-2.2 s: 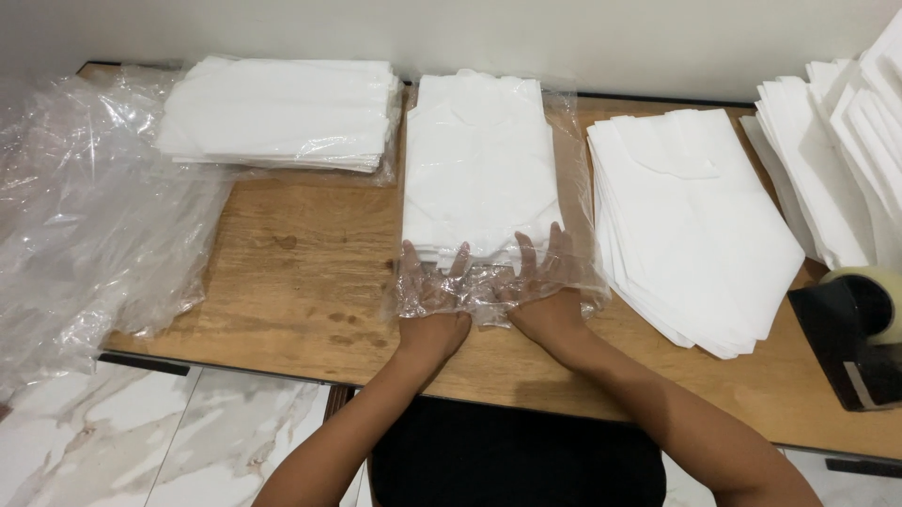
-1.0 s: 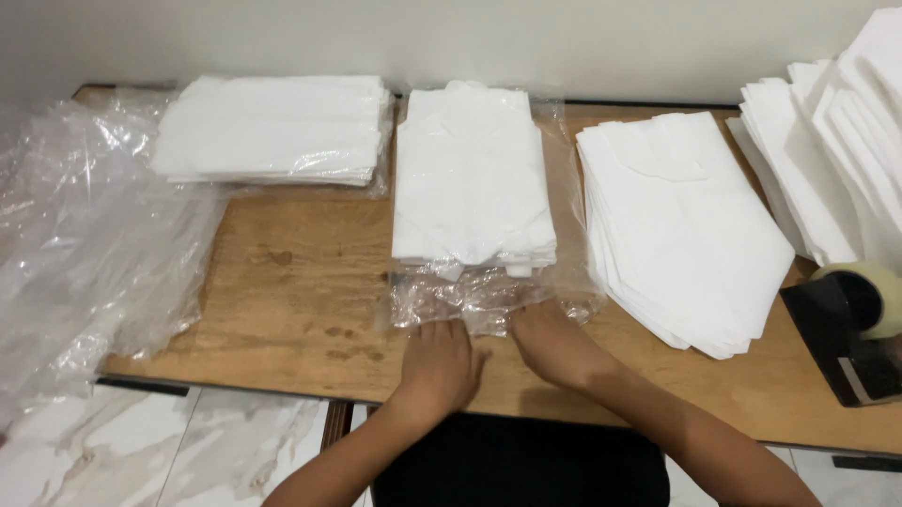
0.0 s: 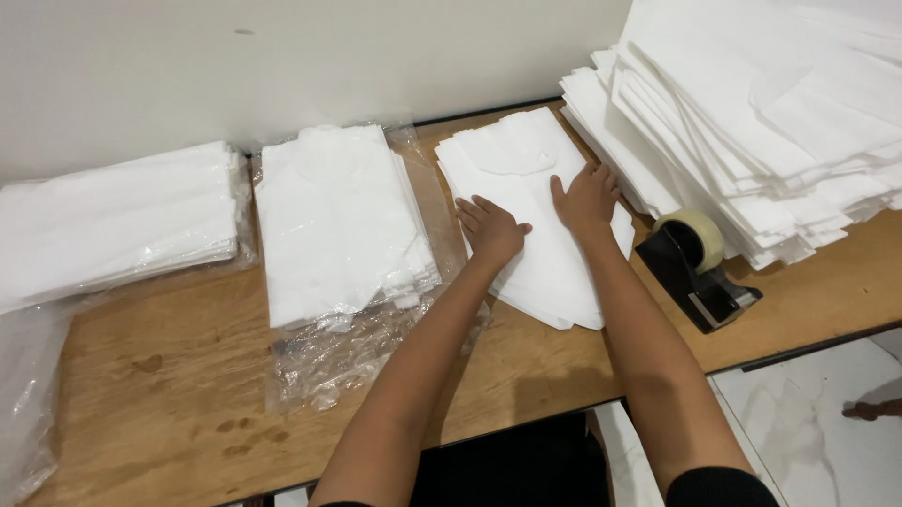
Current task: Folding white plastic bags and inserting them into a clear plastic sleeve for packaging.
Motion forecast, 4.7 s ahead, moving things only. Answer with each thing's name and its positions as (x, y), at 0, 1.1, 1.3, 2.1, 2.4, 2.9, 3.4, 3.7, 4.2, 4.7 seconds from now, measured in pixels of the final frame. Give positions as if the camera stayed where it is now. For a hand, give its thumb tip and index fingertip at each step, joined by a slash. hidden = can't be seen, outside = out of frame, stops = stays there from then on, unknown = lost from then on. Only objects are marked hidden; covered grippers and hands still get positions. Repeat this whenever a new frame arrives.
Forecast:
white plastic bag: (538, 218) (497, 193) (445, 256) (352, 313) (384, 322) (443, 291) (447, 303) (446, 312) stops
left hand: (526, 228)/(474, 199) (427, 186)/(437, 174) (381, 221)/(403, 204) (279, 266)/(293, 267) (277, 270)/(307, 267) (328, 348)/(322, 321) (354, 369)/(367, 351) (368, 376)/(365, 353) stops
right hand: (553, 176)/(594, 165) (526, 142)/(523, 123) (463, 189)/(461, 144) (358, 335)/(338, 290) (372, 298)/(375, 249) (431, 258)/(423, 251) (356, 386)/(345, 335) (383, 376)/(368, 331) (516, 254)/(530, 224) (407, 356)/(393, 314)

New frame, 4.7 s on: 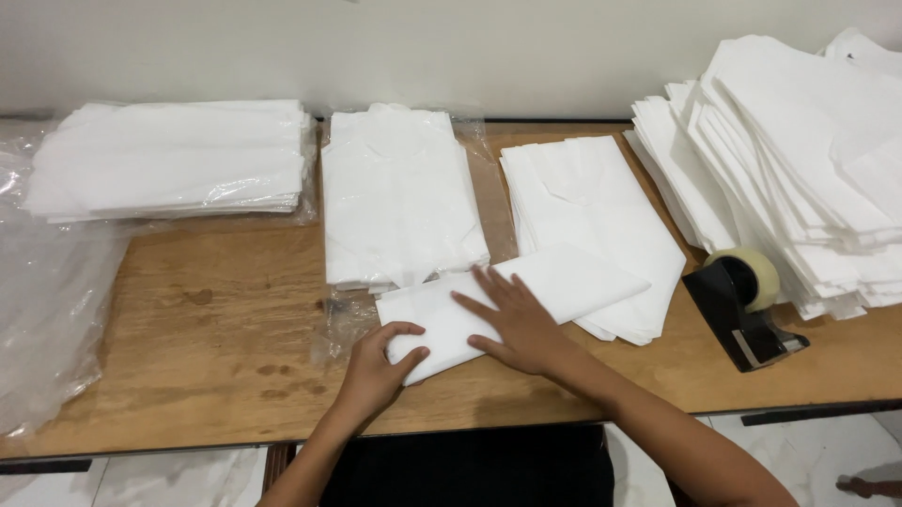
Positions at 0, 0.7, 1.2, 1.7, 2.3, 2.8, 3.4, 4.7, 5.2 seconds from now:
white plastic bag: (505, 307) (506, 307) (507, 306) (509, 307) (515, 304) (521, 309) (504, 307) (503, 312) (513, 325)
left hand: (424, 350)/(417, 332) (425, 349)/(420, 330) (426, 348)/(421, 331) (418, 347)/(421, 330) (411, 342)/(384, 280) (413, 349)/(423, 317) (422, 364)/(388, 284) (432, 383)/(424, 310) (431, 392)/(427, 316)
right hand: (464, 337)/(452, 295) (537, 284)/(546, 249) (483, 336)/(492, 278) (564, 287)/(577, 257) (466, 326)/(468, 265) (482, 355)/(470, 347) (486, 400)/(498, 407) (486, 341)/(481, 290) (505, 319)/(504, 270)

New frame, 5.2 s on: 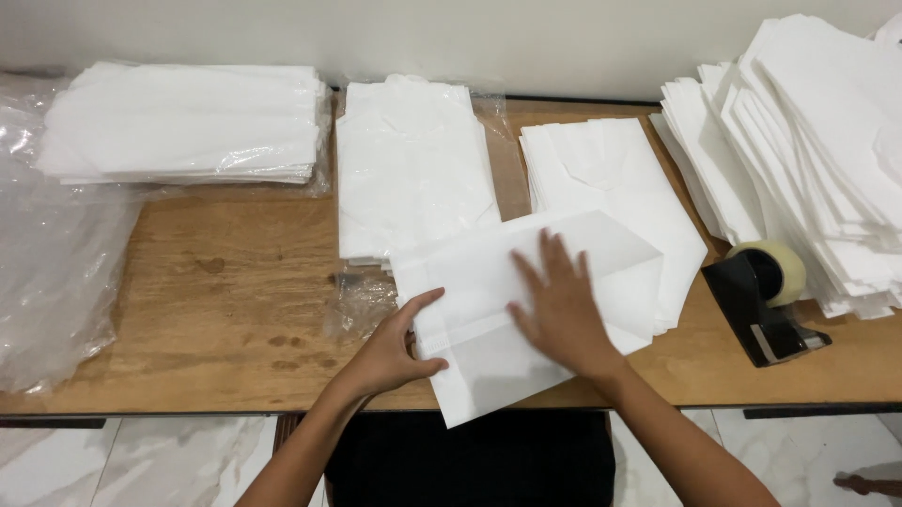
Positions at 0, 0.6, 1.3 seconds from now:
left hand: (441, 374)/(439, 297) (436, 377)/(439, 309) (433, 370)/(413, 322)
right hand: (518, 304)/(520, 254) (606, 279)/(630, 246) (534, 338)/(534, 285)

